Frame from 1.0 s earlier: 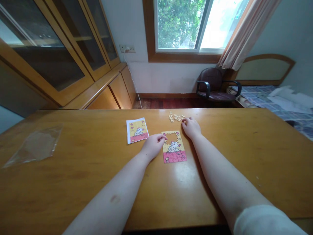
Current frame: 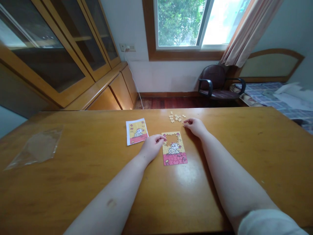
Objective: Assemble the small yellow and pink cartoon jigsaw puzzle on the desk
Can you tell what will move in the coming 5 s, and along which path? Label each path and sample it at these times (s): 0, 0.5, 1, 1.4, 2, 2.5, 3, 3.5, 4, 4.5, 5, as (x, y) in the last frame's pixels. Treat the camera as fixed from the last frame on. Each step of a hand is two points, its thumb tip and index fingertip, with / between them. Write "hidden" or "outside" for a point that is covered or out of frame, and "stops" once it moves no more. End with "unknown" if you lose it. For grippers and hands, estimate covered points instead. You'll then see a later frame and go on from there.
small yellow jigsaw piece: (183, 124) (177, 129) (173, 136) (171, 138) (171, 139) stops
left hand: (163, 140)/(166, 141) (176, 157)/(180, 157) (189, 167)/(188, 159) (194, 175)/(186, 153) unknown
right hand: (184, 125)/(184, 123) (178, 129)/(178, 128) (173, 138)/(174, 138) (174, 138)/(173, 140) (173, 139)/(173, 141) (172, 140)/(172, 141) (171, 140)/(172, 141) (171, 141)/(171, 142) (171, 141)/(171, 141) (182, 126)/(181, 126) (179, 124)/(183, 117)

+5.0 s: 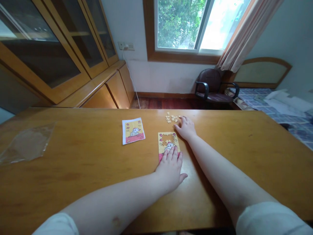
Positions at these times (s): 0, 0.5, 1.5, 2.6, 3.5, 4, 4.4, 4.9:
cluster of loose yellow jigsaw pieces: (173, 118) (171, 117) (181, 132) (181, 135) stops
small yellow jigsaw piece: hidden hidden hidden hidden (183, 132) (182, 132) (172, 141) (167, 147)
right hand: (176, 124)/(179, 118) (165, 120)/(167, 111) (181, 130)/(180, 124) (185, 130)/(181, 128) (183, 131)/(184, 133) (183, 132)/(184, 132) (173, 141)/(172, 141) (168, 148)/(168, 148)

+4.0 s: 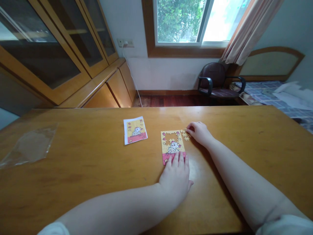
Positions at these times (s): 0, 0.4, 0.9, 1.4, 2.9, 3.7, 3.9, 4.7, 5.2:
small yellow jigsaw piece: (186, 130) (175, 140) (171, 146) (174, 140) hidden hidden hidden hidden hidden
left hand: (193, 181)/(187, 157) (193, 181)/(186, 158) (193, 181)/(186, 158) (194, 180)/(186, 160) (170, 159)/(170, 144) (169, 157)/(168, 142) (169, 157)/(168, 142) (170, 156)/(168, 142) (169, 156)/(166, 144)
right hand: (187, 130)/(188, 130) (177, 140)/(175, 140) (172, 147)/(172, 147) (175, 140)/(174, 142) (182, 131)/(181, 131) (182, 131)/(181, 132) (182, 131)/(181, 132) (183, 130)/(182, 129) (198, 122)/(192, 123)

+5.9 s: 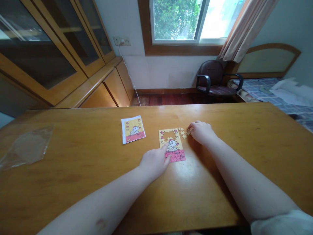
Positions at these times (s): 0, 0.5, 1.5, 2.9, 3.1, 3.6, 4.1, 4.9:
small yellow jigsaw piece: (190, 130) (190, 129) (174, 137) (172, 136) (172, 135) (172, 135) (172, 136) (174, 136)
left hand: (169, 155)/(167, 142) (169, 156)/(169, 146) (173, 158)/(173, 156) (173, 158)/(173, 155) (173, 158)/(173, 155) stops
right hand: (193, 129)/(190, 129) (192, 130)/(191, 129) (175, 139)/(174, 139) (173, 137)/(171, 136) (173, 138)/(171, 136) (173, 138)/(171, 136) (173, 137)/(172, 136) (175, 136)/(178, 142)

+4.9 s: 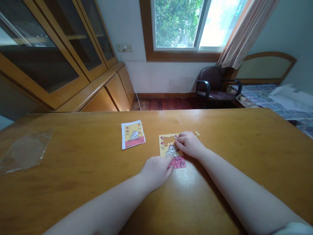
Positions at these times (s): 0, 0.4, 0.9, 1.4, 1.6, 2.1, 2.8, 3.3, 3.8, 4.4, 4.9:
small yellow jigsaw piece: hidden (185, 141) (184, 141) (182, 141) (178, 141) (171, 144) (172, 146) (173, 148) (167, 137) stops
left hand: (172, 165)/(171, 163) (172, 165)/(173, 160) (172, 165)/(173, 160) (172, 165)/(174, 159) (171, 165)/(174, 160) (172, 165)/(172, 162) (171, 165)/(172, 163) (170, 165)/(171, 160) (169, 163)/(171, 156) stops
right hand: (175, 141)/(178, 148) (189, 130)/(186, 131) (185, 142)/(186, 140) (185, 142)/(185, 142) (180, 143)/(179, 142) (174, 145)/(171, 145) (174, 147)/(173, 147) (175, 150)/(173, 149) (168, 139)/(166, 137) stops

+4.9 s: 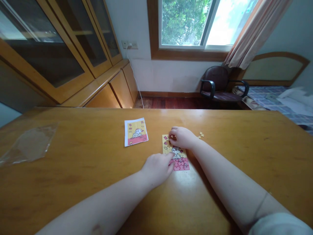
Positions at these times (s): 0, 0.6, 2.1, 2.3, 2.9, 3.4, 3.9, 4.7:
small yellow jigsaw piece: (170, 138) (170, 138) (170, 143) (170, 143) (171, 142) (170, 144) stops
right hand: (171, 139)/(170, 139) (171, 139)/(170, 139) (172, 146)/(170, 144) (172, 146)/(170, 145) (173, 143)/(171, 146) (173, 145)/(173, 149) (175, 137)/(172, 138) (202, 140)/(198, 134)

